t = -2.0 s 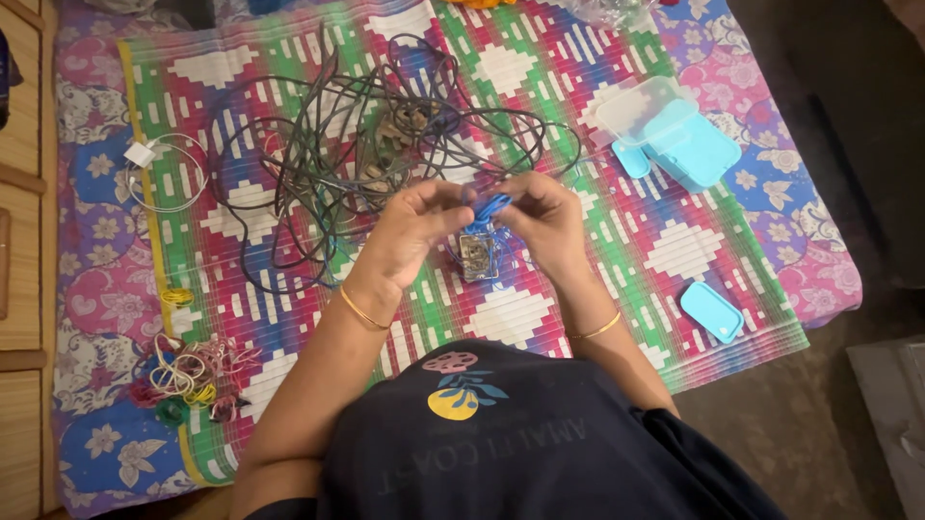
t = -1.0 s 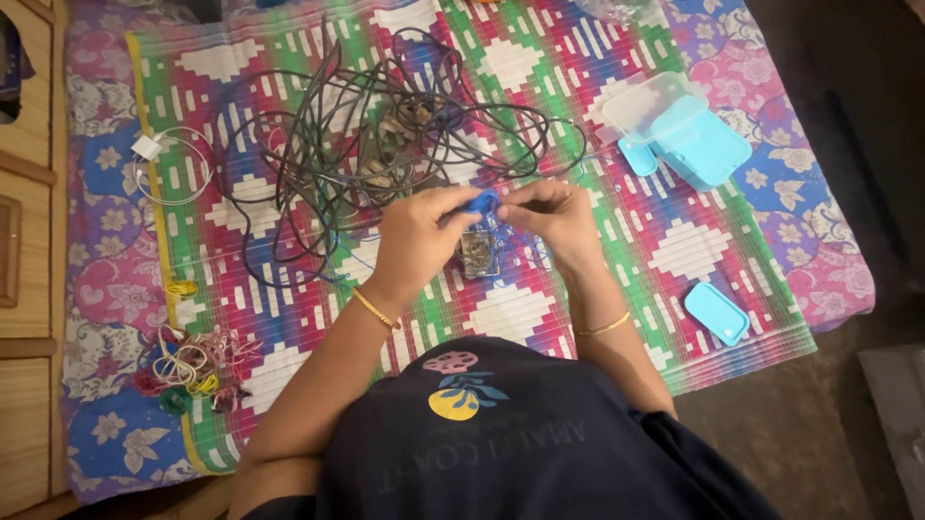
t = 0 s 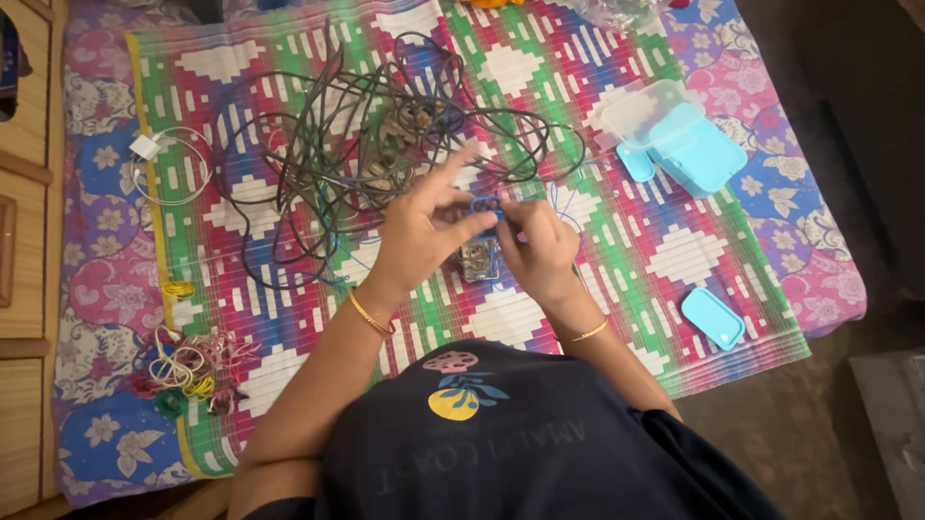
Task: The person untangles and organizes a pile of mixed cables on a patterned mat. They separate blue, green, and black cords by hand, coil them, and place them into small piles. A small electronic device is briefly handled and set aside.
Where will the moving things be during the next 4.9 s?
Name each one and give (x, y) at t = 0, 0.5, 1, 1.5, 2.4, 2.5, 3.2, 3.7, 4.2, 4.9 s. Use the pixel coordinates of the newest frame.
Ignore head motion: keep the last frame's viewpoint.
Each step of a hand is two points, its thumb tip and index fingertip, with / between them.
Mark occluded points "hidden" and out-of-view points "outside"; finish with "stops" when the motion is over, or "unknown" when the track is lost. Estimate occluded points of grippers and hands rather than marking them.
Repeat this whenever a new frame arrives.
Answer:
small blue wire coil: (487, 208) (467, 217) (418, 241) (316, 292) (138, 387) stops
loose blue wire: (564, 217) (564, 217) (564, 217) (564, 217) (564, 217) (564, 217) (564, 217) (564, 217) (495, 260) (502, 204)
small circuit board: (480, 260) (480, 260) (480, 260) (480, 260) (480, 260) (480, 260) (480, 260) (469, 288) (464, 301) (481, 296)
left hand: (493, 225)/(479, 177) (478, 229)/(475, 206) (426, 245)/(419, 230) (331, 298)/(312, 289) (206, 370)/(176, 358) (223, 362)/(198, 348) (410, 301)/(403, 280) (427, 287)/(422, 261) (450, 298)/(448, 291) (467, 279)/(441, 224)
right hand: (498, 212)/(507, 206) (484, 227)/(478, 192) (435, 261)/(423, 231) (337, 278)/(317, 263) (202, 363)/(194, 356) (216, 365)/(202, 363) (407, 293)/(404, 278) (433, 272)/(427, 256) (494, 299)/(502, 287) (546, 216)/(545, 214)

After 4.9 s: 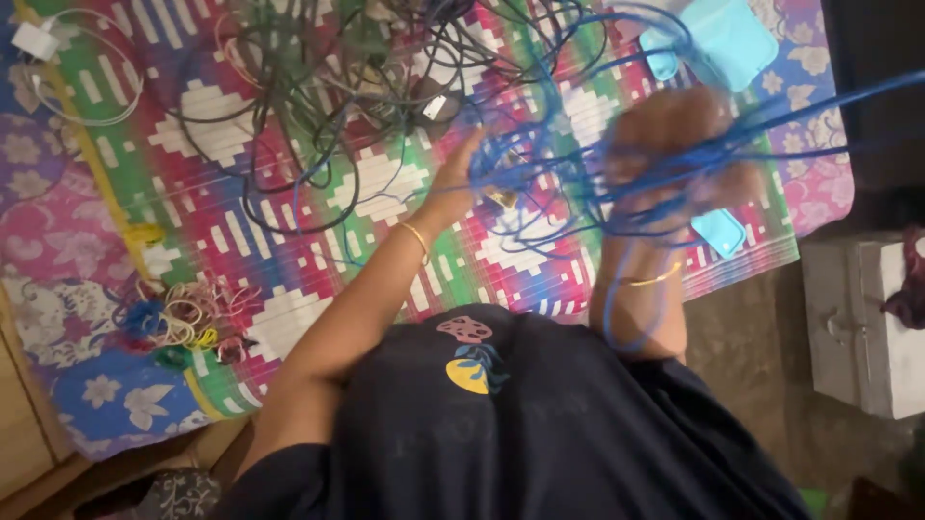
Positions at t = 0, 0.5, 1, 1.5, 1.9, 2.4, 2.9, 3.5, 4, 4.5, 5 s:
loose blue wire: (636, 166) (801, 185) (791, 123) (578, 126) (530, 124) stops
small circuit board: (502, 183) (492, 139) stops
tangled black cables: (369, 79) (369, 79) (341, 53) (372, 40) (364, 49) outside outside (350, 1) (354, 10) stops
round beige socket fitting: (370, 90) (370, 90) (370, 90) (370, 90) (370, 90) (335, 34) (365, 112) (417, 97) (545, 62) (616, 50) (463, 100)
pale pinkish-white cord: hidden hidden hidden hidden hidden hidden hidden (351, 114) (420, 94) (398, 109) (416, 169)
left hand: (508, 188)/(476, 114) (456, 192)/(442, 150) (393, 203)/(376, 170) (334, 205)/(314, 184) (347, 159)/(321, 149) outside (322, 48)/(324, 85) (326, 79)/(322, 87) (451, 84)/(474, 84) (419, 105)/(423, 135) (409, 204)/(400, 212)
right hand: (691, 186)/(685, 178) outside (896, 83)/(884, 92) (549, 93)/(576, 66) (390, 222)/(379, 202) (339, 103)/(330, 78) (364, 142)/(359, 132) (433, 110)/(411, 110) (577, 64)/(526, 49) (664, 38)/(611, 22) (457, 190)/(461, 176)

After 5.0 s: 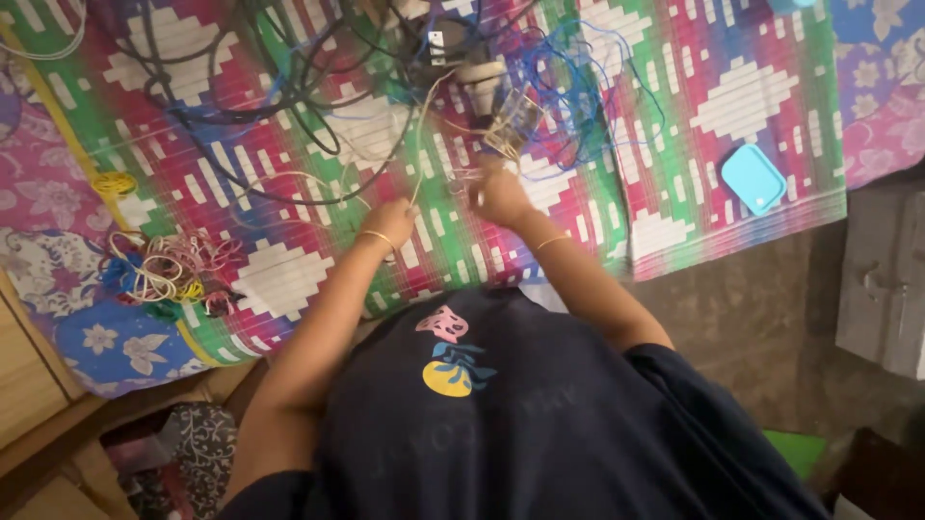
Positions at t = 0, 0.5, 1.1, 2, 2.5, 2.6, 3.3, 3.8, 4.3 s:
pale pinkish-white cord: (422, 166) (445, 119) (408, 144) (426, 188) (443, 230) (443, 245) (486, 258) (506, 266) (511, 293)
left hand: (414, 205)/(405, 212) (438, 137)/(436, 121) (288, 70)/(310, 96) (374, 72)/(391, 100) (443, 152)/(437, 142) (452, 159)/(435, 159) (494, 304)/(444, 270) (459, 189)/(444, 180) (488, 215)/(497, 139)
right hand: (469, 188)/(474, 173) (474, 140)/(476, 140) (616, 2)/outside (630, 85)/(611, 50) (475, 174)/(451, 163) (469, 194)/(441, 176) (498, 137)/(490, 126) (524, 151)/(530, 147) (523, 169)/(518, 171)

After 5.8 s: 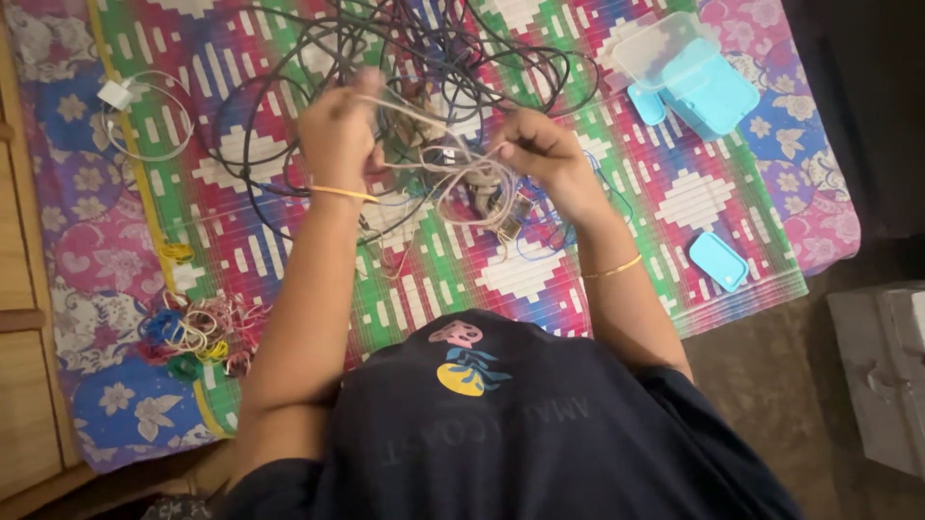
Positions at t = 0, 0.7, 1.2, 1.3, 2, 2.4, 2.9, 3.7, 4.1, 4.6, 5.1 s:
pale pinkish-white cord: (465, 173) (469, 161) (468, 175) (472, 164) (480, 171) (479, 151) (492, 162) (458, 144) (514, 145) (513, 147) (468, 133)
left hand: (386, 88)/(382, 105) (306, 80)/(333, 141) (340, 95)/(336, 127) (335, 92)/(345, 140) (404, 156)/(347, 71) (466, 132)/(467, 140) (452, 125)/(457, 103) (225, 110)/(238, 115) (284, 144)/(287, 144) (508, 189)/(513, 133) (281, 104)/(281, 105)
right hand: (500, 152)/(495, 154) (525, 159)/(543, 160) (498, 179)/(536, 173) (511, 171)/(550, 168) (511, 167)/(546, 155) (519, 170)/(557, 163) (503, 156)/(549, 144) (575, 138)/(614, 146) (676, 81)/(673, 103) (575, 88)/(567, 106) (671, 100)/(678, 111)

